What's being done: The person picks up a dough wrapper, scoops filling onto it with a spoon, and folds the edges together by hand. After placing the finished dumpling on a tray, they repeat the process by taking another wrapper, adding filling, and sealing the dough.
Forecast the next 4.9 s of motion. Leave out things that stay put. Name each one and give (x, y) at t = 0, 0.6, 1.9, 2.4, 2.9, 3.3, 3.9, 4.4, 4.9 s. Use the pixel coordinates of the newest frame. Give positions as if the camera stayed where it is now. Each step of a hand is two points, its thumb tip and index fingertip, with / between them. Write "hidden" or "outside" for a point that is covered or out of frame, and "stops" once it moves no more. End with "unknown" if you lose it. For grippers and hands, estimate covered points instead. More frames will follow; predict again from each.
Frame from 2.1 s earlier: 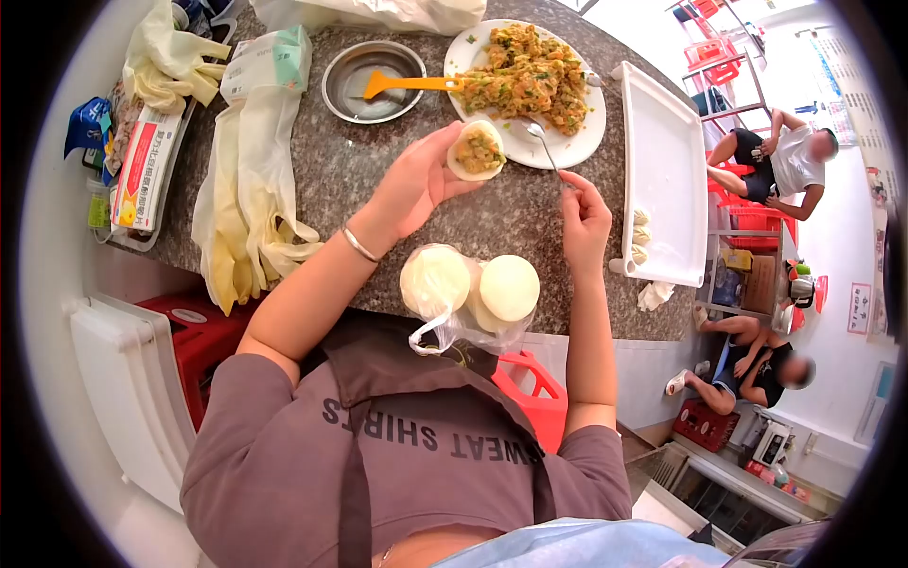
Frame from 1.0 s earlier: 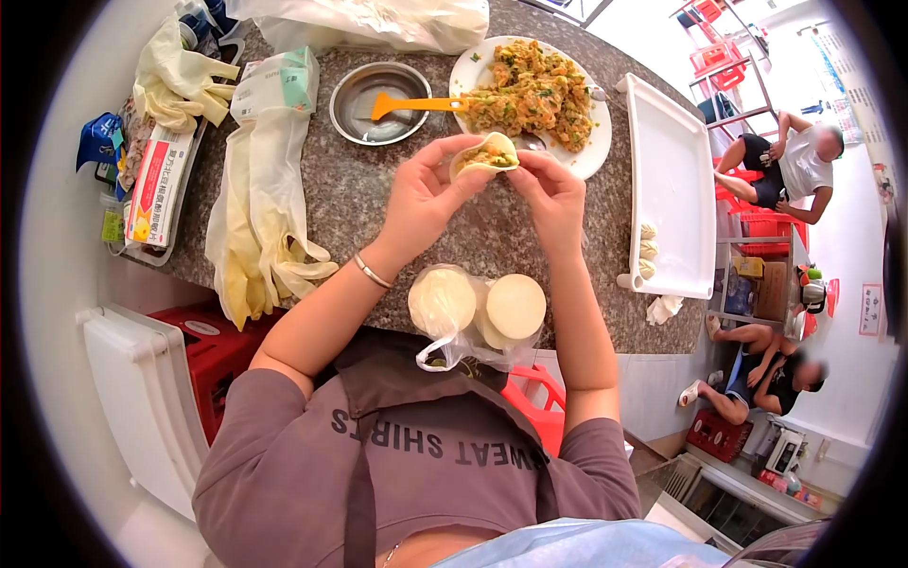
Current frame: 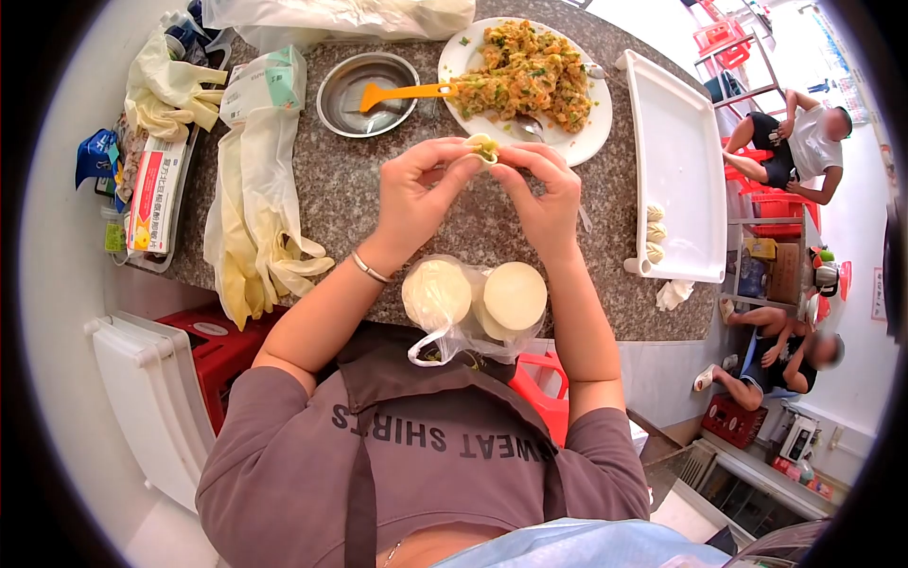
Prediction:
dumpling wrapper / pleated dumpling: (482, 149) (494, 165) (462, 179) (485, 167) stops
left hand: (471, 166)/(474, 150) (482, 180)/(488, 161) (491, 183)/(465, 156) (482, 180)/(483, 155) (478, 179)/(485, 165) (478, 178)/(480, 163) (482, 175)/(484, 164) (481, 177)/(475, 140) (480, 178)/(479, 167)
right hand: (498, 165)/(500, 154) (507, 163)/(510, 160) (490, 178)/(492, 172) (506, 162)/(507, 159) stops

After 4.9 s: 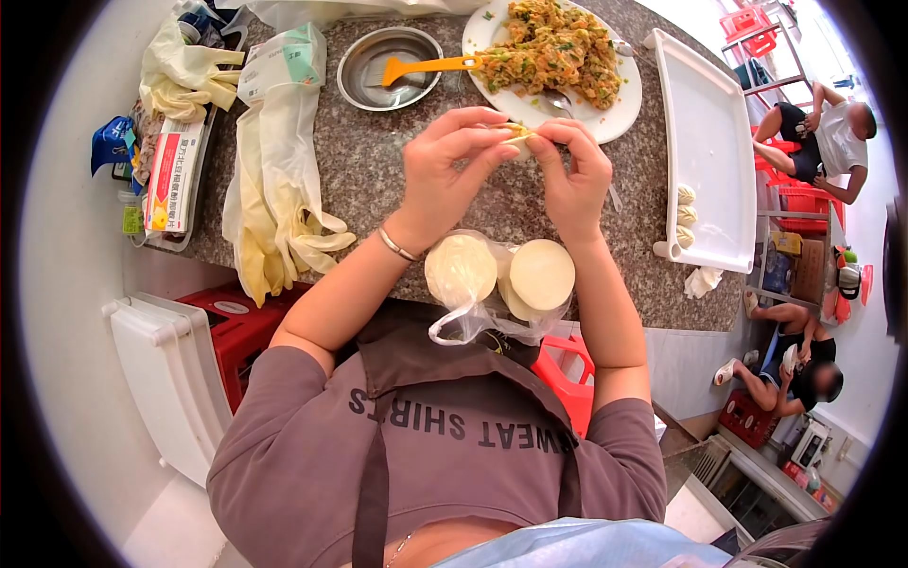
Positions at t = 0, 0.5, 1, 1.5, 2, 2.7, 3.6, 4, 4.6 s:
left hand: (506, 150)/(505, 139) (505, 148)/(492, 116) (505, 147)/(498, 126) (511, 148)/(508, 133) (503, 149)/(498, 130) (509, 148)/(509, 135) (505, 153)/(509, 140) (506, 147)/(504, 131) (501, 139)/(503, 135)

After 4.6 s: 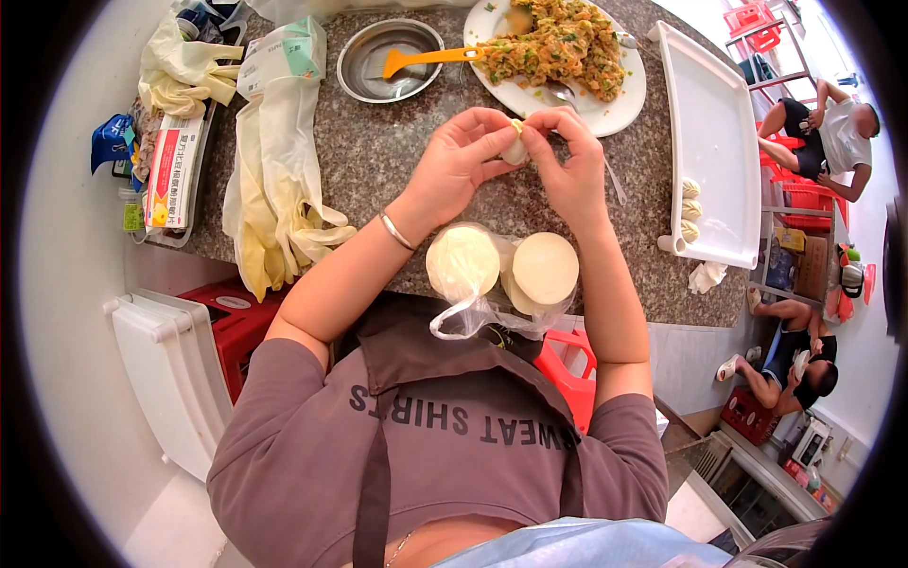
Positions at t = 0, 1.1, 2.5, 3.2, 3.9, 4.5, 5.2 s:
dumpling wrapper / pleated dumpling: (515, 143) (518, 155) (531, 132) (699, 168) (692, 172) stops
crumpled white tissue: (707, 277) (707, 277) (707, 277) (707, 277) (717, 282) (520, 161) (574, 155)
left hand: (504, 130)/(506, 126) (501, 130)/(522, 131) (507, 143)/(510, 131) (510, 137)/(515, 117) (495, 112)/(527, 111) (455, 98)/(545, 123) (433, 100)/(541, 111)
right hand: (524, 131)/(528, 129) (545, 137)/(539, 126) (514, 154)/(526, 105) (696, 166)/(710, 140) (717, 283)/(723, 272) (530, 189)/(521, 167) (580, 152)/(577, 138)

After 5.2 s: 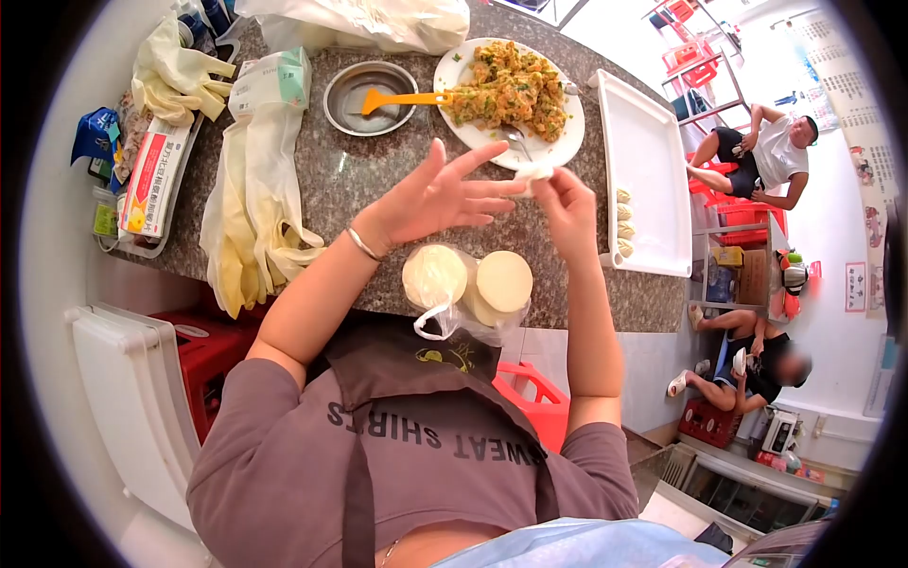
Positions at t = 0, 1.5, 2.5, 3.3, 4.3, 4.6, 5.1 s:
crumpled white tissue: (533, 176) (470, 174) (646, 287) stops
left hand: (428, 131)/(502, 147) (477, 165)/(472, 155) (460, 154)/(469, 157) (493, 245)/(511, 249) (512, 250)/(518, 249) (510, 266)/(512, 242) (513, 313)/(524, 284)
right hand: (531, 180)/(529, 169) (489, 180)/(486, 162) (652, 293)/(664, 292) (529, 281)/(536, 273) (520, 269)/(515, 265) (537, 269)/(522, 262) (523, 310)/(539, 279)

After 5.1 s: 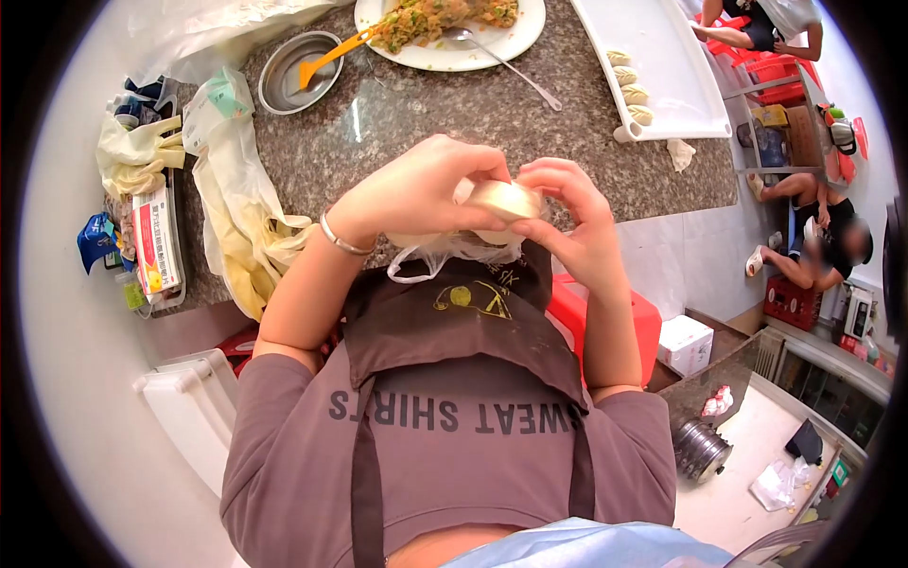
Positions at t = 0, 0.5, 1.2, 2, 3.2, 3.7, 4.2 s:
stack of round dough wrappers: (502, 202) (500, 192) (478, 129) (484, 117) (574, 87) (511, 98) (506, 99)
left hand: (499, 229)/(504, 190) (485, 214)/(502, 167) (486, 136)/(483, 105) (492, 143)/(490, 113) (492, 250)/(508, 176) (487, 105)/(483, 67) (501, 118)/(499, 78)
right hand: (515, 221)/(522, 178) (546, 196)/(541, 173) (506, 139)/(506, 102) (497, 113)/(494, 100) (608, 72)/(592, 54) (521, 102)/(518, 80) (506, 94)/(513, 70)

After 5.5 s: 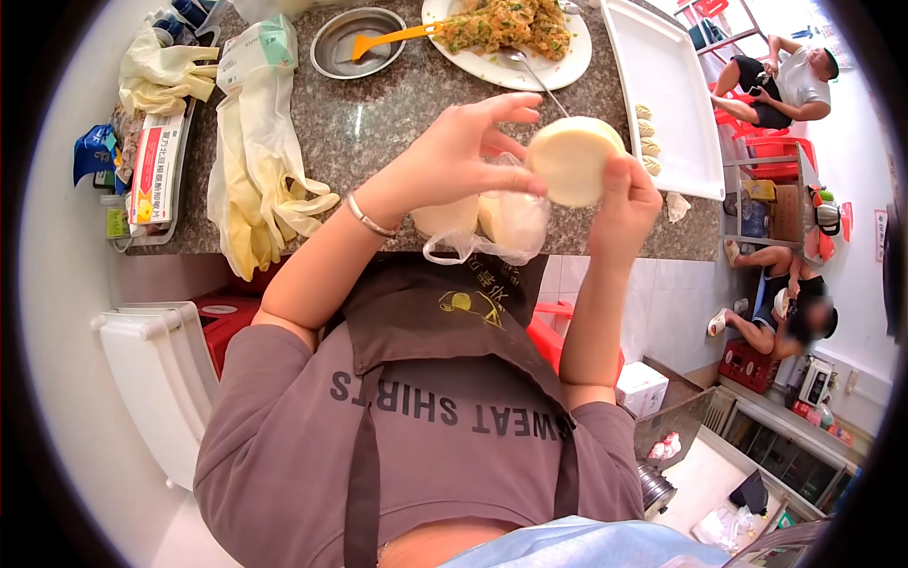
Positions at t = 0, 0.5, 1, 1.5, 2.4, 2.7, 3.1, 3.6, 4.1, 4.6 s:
metal spoon: (541, 84) (541, 84) (541, 84) (479, 24) (494, 58) (488, 70) (491, 78) (486, 75) (496, 77) (516, 50)
stack of round dough wrappers: (575, 162) (517, 217) stops
round dumpling wrapper: hidden (519, 211) (528, 143) (463, 95) (463, 79) (455, 71) (463, 76) (450, 70) (448, 69) (462, 63)
left hand: (538, 188)/(544, 120) (509, 196)/(517, 172) (519, 124)/(521, 118) (446, 79)/(465, 79) (430, 55)/(467, 60) (417, 50)/(459, 56) (428, 53)/(468, 59) (416, 53)/(450, 54) (423, 52)/(449, 51) (462, 68)/(461, 42)
right hand: (612, 157)/(594, 155) (544, 198)/(551, 183) (575, 137)/(584, 114) (533, 76)/(525, 61) (534, 102)/(527, 89) (534, 116)/(525, 99) (529, 122)/(521, 107) (525, 112)/(515, 98) (533, 115)/(525, 96) (493, 80)/(492, 62)

